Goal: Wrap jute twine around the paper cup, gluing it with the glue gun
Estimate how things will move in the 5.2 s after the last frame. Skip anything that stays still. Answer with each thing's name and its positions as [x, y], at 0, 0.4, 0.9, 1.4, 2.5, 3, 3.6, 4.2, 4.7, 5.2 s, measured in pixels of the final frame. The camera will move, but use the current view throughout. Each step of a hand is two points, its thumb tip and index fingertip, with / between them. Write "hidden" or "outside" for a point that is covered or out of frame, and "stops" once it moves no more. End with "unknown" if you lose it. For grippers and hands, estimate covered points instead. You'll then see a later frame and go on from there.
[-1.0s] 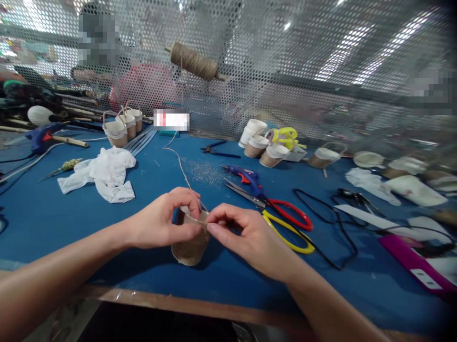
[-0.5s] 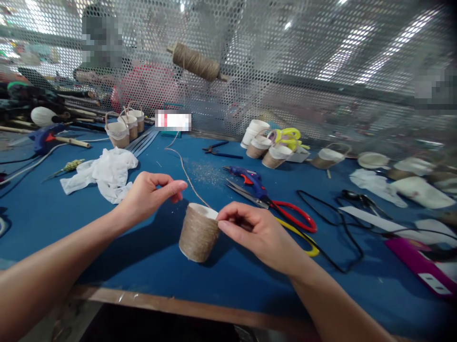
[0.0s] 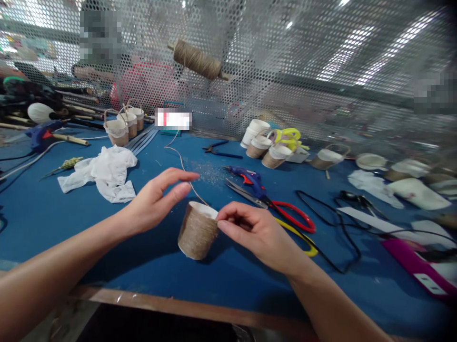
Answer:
twine-wrapped paper cup: [198, 232] [198, 236] [198, 241] [199, 244] [206, 225] [204, 218] stops
blue hot glue gun: [250, 179] [250, 179] [250, 179] [250, 179] [250, 176] [278, 213] [263, 225] [264, 225] [265, 217] [265, 217]
jute twine strand: [186, 173] [188, 180] [188, 177] [194, 179] [187, 169] stops
left hand: [187, 186]/[197, 183] [178, 172]/[172, 190] [205, 227]/[203, 228] [204, 220]/[202, 226] [197, 212]/[190, 218] [194, 207]/[192, 213] [195, 206]/[192, 212] [194, 206]/[191, 212] stops
right hand: [218, 222]/[217, 226] [218, 225]/[218, 229] [213, 223]/[212, 230] [226, 207]/[217, 206] [248, 176]/[249, 173] [257, 227]/[253, 229] [245, 239]/[262, 267] [247, 239]/[262, 266] [246, 225]/[247, 232] [247, 228]/[260, 249]

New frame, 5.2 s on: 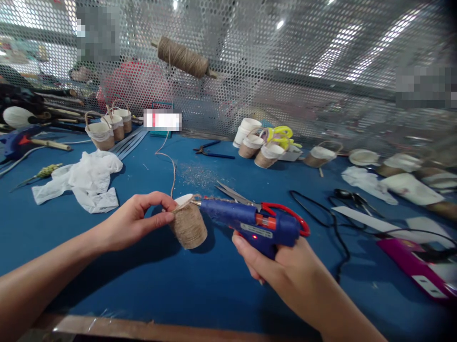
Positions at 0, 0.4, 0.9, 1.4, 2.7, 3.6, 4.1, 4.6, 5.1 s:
twine-wrapped paper cup: [189, 224] [188, 224] [187, 223] [188, 223] [187, 223] [187, 223] [185, 217] [184, 218] [185, 233]
blue hot glue gun: [254, 222] [255, 219] [254, 220] [254, 226] [254, 219] [253, 217] [269, 198] [246, 168] [241, 182]
left hand: [174, 214]/[173, 219] [171, 214]/[172, 217] [171, 213]/[171, 217] [173, 213]/[173, 217] [172, 213]/[172, 216] [171, 213]/[172, 216] [169, 207]/[168, 211] [167, 206]/[166, 211] [169, 215]/[171, 221]
right hand: [234, 236]/[248, 258] [235, 233]/[245, 249] [235, 232]/[242, 247] [232, 238]/[240, 252] [233, 232]/[244, 251] [233, 231]/[241, 246] [250, 216]/[241, 224] [239, 171]/[238, 174] [207, 200]/[209, 197]

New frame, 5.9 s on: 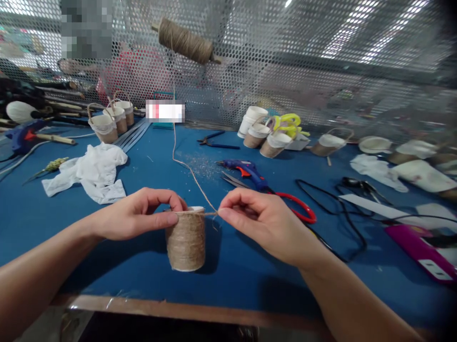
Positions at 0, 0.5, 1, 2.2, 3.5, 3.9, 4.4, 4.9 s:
twine-wrapped paper cup: [186, 240] [190, 246] [192, 248] [199, 247] [203, 233] stops
left hand: [179, 215]/[180, 224] [180, 221]/[181, 231] [181, 222]/[182, 232] [181, 215]/[185, 218] [204, 202]/[196, 198] [209, 218]/[202, 219] [206, 219]/[199, 222] [204, 215]/[202, 220]
right hand: [219, 211]/[222, 217] [217, 212]/[221, 218] [216, 214]/[220, 220] [217, 211]/[219, 212] [214, 208]/[213, 207] [215, 209]/[211, 208] [218, 210]/[214, 215] [215, 212]/[213, 216]

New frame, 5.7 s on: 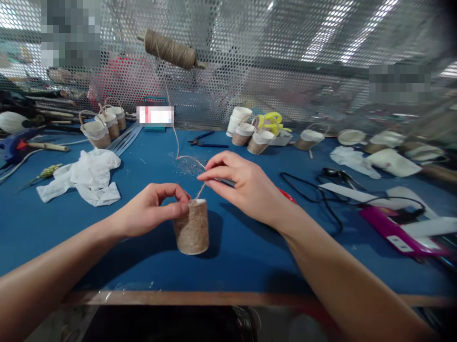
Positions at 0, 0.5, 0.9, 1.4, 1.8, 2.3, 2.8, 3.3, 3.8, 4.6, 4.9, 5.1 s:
twine-wrapped paper cup: [191, 228] [190, 218] [190, 213] [190, 196] stops
blue hot glue gun: [234, 167] [234, 167] [234, 160] [237, 183] [239, 200] [240, 198] [238, 198] [240, 201] [240, 203] [246, 197] [249, 188] [248, 194]
jute twine strand: [190, 158] [178, 153] stops
left hand: [190, 205]/[185, 211] [185, 196]/[179, 201] [184, 197]/[182, 202] [179, 186]/[176, 190] [181, 187]/[179, 191] [180, 189]/[179, 193] stops
right hand: [209, 179]/[199, 179] [217, 160]/[217, 155] [233, 163]/[235, 160] [226, 199]/[226, 203] [228, 217]/[231, 224] [230, 214]/[233, 224] [228, 213]/[231, 222] [229, 213]/[229, 222] [231, 215]/[242, 236] [236, 212]/[248, 236] [238, 204]/[248, 223] [235, 208]/[253, 234]

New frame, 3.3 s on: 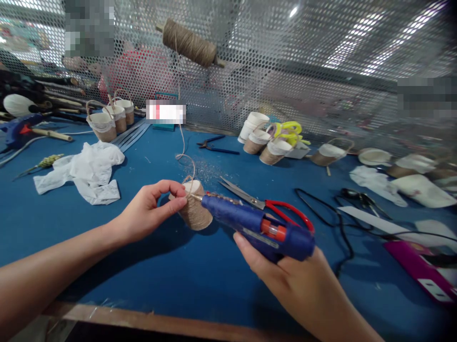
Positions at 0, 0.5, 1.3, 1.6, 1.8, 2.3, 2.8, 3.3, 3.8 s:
blue hot glue gun: [258, 227] [257, 228] [264, 222] [268, 211] [265, 218] [266, 210] [267, 209] [263, 216] [265, 209]
right hand: [239, 233]/[237, 243] [241, 235]/[252, 262] [247, 233]/[259, 263] [249, 223]/[259, 247] [246, 228]/[266, 262] [246, 224]/[251, 237] [245, 221]/[253, 239] [244, 230]/[243, 240] [244, 220]/[254, 238]

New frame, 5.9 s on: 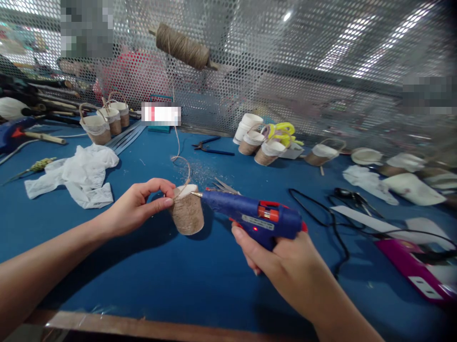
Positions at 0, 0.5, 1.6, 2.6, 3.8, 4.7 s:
twine-wrapped paper cup: [187, 211] [187, 210] [187, 211] [187, 209] [176, 249] [175, 248]
blue hot glue gun: [256, 215] [255, 209] [255, 215] [252, 181] [228, 174] [228, 174]
jute twine strand: [180, 156] [180, 156] [180, 156] [180, 156] [183, 170] [190, 178]
left hand: [173, 200]/[171, 203] [173, 200]/[171, 203] [173, 200]/[171, 203] [173, 198]/[171, 202] [174, 221]/[172, 223] [176, 220]/[172, 220]
right hand: [234, 225]/[248, 247] [234, 220]/[239, 236] [233, 226]/[235, 235] [239, 190]/[238, 196] [192, 199]/[203, 211] [210, 222]/[215, 238]

